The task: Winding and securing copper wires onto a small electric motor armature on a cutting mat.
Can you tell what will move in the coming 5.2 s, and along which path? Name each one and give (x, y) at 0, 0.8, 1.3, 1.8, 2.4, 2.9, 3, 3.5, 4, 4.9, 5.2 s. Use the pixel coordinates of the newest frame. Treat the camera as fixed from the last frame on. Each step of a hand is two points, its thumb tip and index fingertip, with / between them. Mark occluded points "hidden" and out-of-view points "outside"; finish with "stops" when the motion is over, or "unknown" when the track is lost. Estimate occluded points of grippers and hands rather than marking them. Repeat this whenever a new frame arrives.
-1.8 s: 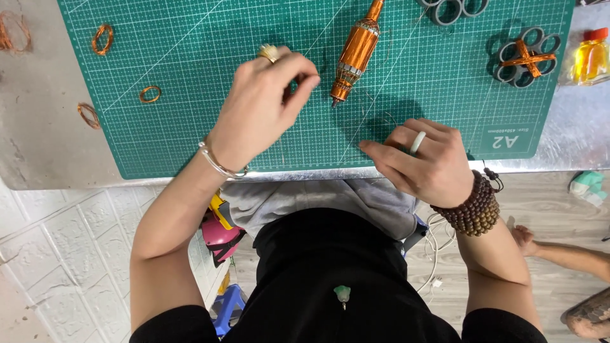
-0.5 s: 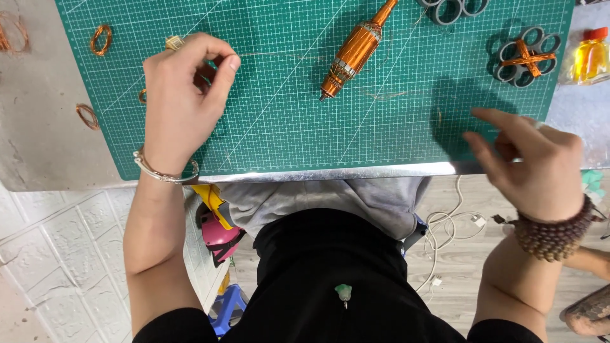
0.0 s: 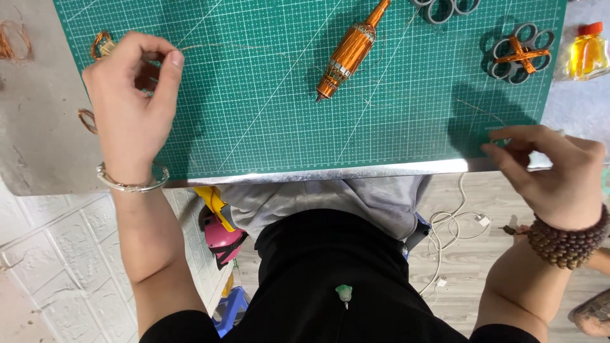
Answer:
thin copper wire strand: (224, 46) (374, 111) (376, 109) (384, 115) (366, 99) (358, 117) (356, 127) (363, 100) (273, 53) (261, 57) (261, 57)
left hand: (178, 52)/(177, 62) (340, 102)/(350, 96) (335, 100)/(357, 96) (337, 100)/(361, 95) (352, 114)/(355, 105) (355, 106)/(356, 99) (354, 101)/(354, 94) (309, 76)/(307, 67) (175, 11)/(183, 18) (74, 60)/outside (335, 131)/(360, 111)
right hand: (485, 150)/(497, 133) (395, 135)/(401, 117) (386, 121)/(383, 122) (390, 112)/(392, 113) (373, 107)/(373, 104) (360, 127)/(355, 129) (363, 136)/(356, 140) (403, 145)/(403, 155) (416, 130)/(417, 139) (432, 153)/(422, 153) (425, 158)/(410, 158)

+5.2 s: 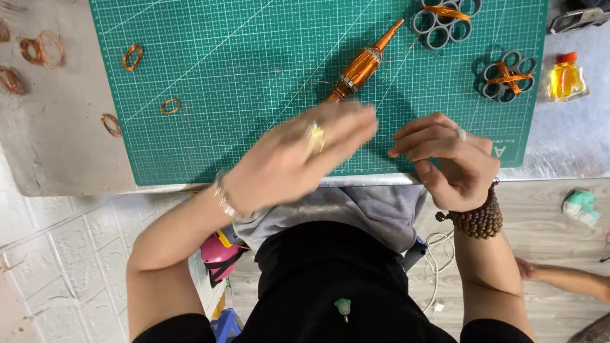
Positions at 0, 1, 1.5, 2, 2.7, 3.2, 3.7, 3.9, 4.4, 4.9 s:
copper-wound motor armature: (360, 69) (360, 69) (350, 68) (361, 93) (360, 91) (358, 91) (360, 88) (371, 76) (323, 85) (327, 64)
grey ring-cluster wire spool: (445, 15) (445, 15) (445, 15) (445, 15) (445, 15) (445, 15) (445, 15) (445, 15) (364, 95) (325, 114)
thin copper wire strand: (281, 71) (263, 51) hidden hidden (341, 80) (322, 65) hidden hidden hidden (355, 57)
left hand: (340, 136)/(363, 117) (195, 7)/(195, 14) unknown
right hand: (421, 160)/(408, 160) (403, 148)/(405, 137) (357, 87)/(348, 45) (366, 96)/(356, 75) (363, 97)/(354, 74) (364, 97)/(353, 75) (362, 97)/(361, 68) (363, 91)/(373, 54) (353, 90)/(361, 67) (371, 68)/(366, 58)

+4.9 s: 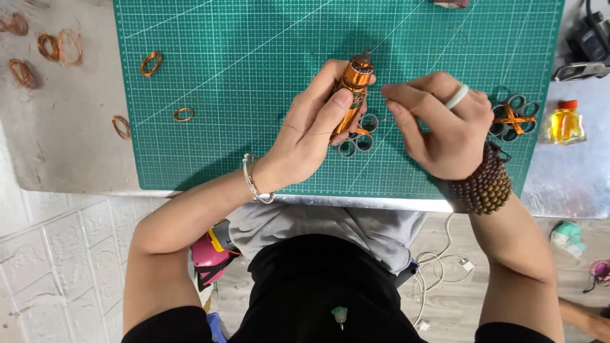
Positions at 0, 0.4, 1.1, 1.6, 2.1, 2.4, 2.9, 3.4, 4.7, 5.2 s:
copper-wound motor armature: (353, 95) (341, 82) (341, 156) (349, 102) (356, 84) (352, 85) (353, 90) (353, 92) (347, 94) (350, 87)
thin copper wire strand: (379, 91) (400, 61) (374, 124) (380, 101) (376, 83) (373, 83) (370, 88) (368, 91) (365, 86) (363, 85)
left hand: (347, 94)/(372, 83) (339, 83)/(355, 71) (339, 162)/(360, 155) (362, 110)/(377, 77) (353, 74)/(378, 60) (351, 77)/(372, 61) (351, 87)/(372, 58) (350, 81)/(377, 66) (349, 75)/(374, 64) (358, 81)/(374, 69)
right hand: (392, 100)/(386, 89) (485, 76)/(534, 13) (405, 133)/(386, 112) (378, 89)/(391, 98) (391, 88)/(388, 89) (379, 89)/(380, 84) (374, 89)/(382, 89) (371, 92)/(379, 93) (366, 87)/(373, 92) (363, 86)/(369, 95)

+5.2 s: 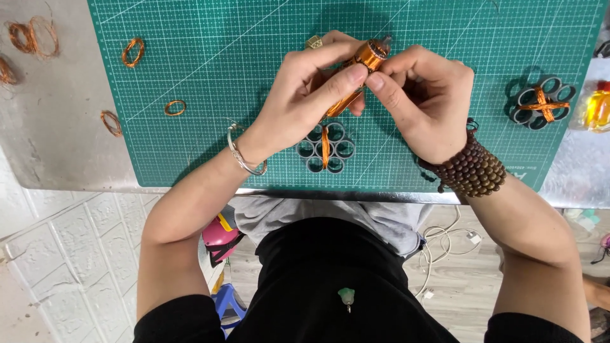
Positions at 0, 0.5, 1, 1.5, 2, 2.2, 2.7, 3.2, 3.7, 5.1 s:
copper-wound motor armature: (355, 81) (345, 65) (344, 70) (315, 44) (340, 79) (348, 82) (318, 54) (309, 53) (341, 78) (339, 79)
grey ring-cluster wire spool: (325, 147) (325, 147) (332, 115) (390, 127) (379, 128) stops
thin copper wire strand: (370, 74) (375, 62) (372, 64) (370, 66) (367, 68) (369, 63) (352, 24) (350, 20) (361, 78) (363, 62)
left hand: (364, 75)/(383, 56) (363, 78)/(375, 33) (348, 77)/(361, 19) (311, 21)/outside (340, 66)/(365, 21) (346, 71)/(376, 35) (306, 48)/(325, 1) (292, 42)/outside (338, 67)/(366, 29) (347, 56)/(369, 26)
right hand: (369, 76)/(377, 85) (381, 62)/(384, 59) (332, 113)/(347, 88) (421, 148)/(396, 132) (371, 77)/(380, 63) (371, 71)/(377, 72) (337, 112)/(348, 107) (362, 70)/(368, 65) (368, 86)/(372, 81) (363, 66)/(366, 73)

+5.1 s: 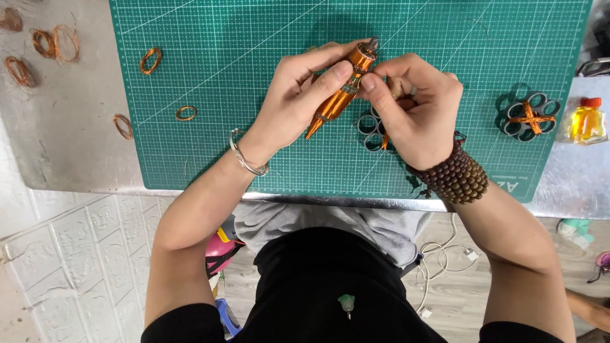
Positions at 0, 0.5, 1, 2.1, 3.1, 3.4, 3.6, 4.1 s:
left hand: (349, 68)/(370, 43) (355, 80)/(370, 41) (345, 65)/(367, 42) (351, 86)/(364, 52) (354, 87)/(370, 56) (356, 81)/(377, 58) (351, 81)/(377, 55) (353, 79)/(370, 50)
right hand: (364, 79)/(366, 84) (364, 79)/(371, 87) (366, 77)/(371, 87) (364, 88)/(372, 98) (364, 89)/(370, 103) (368, 84)/(371, 97) (369, 81)/(371, 97) (363, 84)/(364, 94)

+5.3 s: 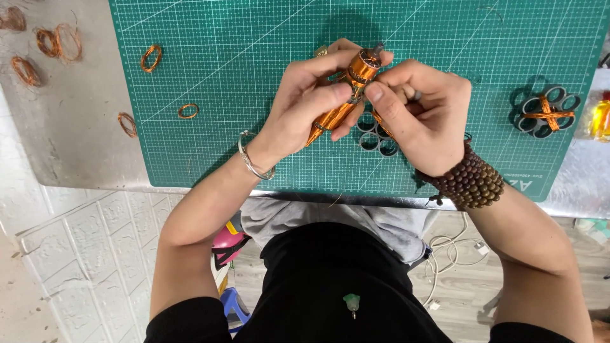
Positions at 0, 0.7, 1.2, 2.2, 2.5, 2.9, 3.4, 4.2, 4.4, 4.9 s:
copper-wound motor armature: (346, 95) (359, 82) (356, 72) (353, 85) (355, 87) (354, 87) (364, 104) (348, 80) (351, 84) (361, 94)
thin copper wire strand: (366, 87) (371, 76) (378, 70) (379, 76) (380, 76) (381, 75) (384, 63) (378, 81) (382, 87) (384, 86)
left hand: (350, 87)/(382, 60) (358, 71)/(377, 34) (366, 84)/(380, 31) (367, 102)/(363, 65) (358, 87)/(368, 55) (349, 72)/(374, 56) (363, 96)/(371, 79) (368, 91)/(356, 50) (368, 92)/(359, 69) (356, 92)/(360, 72)
right hand: (372, 86)/(373, 101) (372, 78)/(375, 91) (382, 72)/(383, 92) (380, 76)/(382, 95) (383, 76)/(386, 94) (384, 75)/(385, 92) (384, 75)/(387, 84) (382, 81)/(396, 97) (385, 89)/(392, 107) (384, 81)/(395, 99)

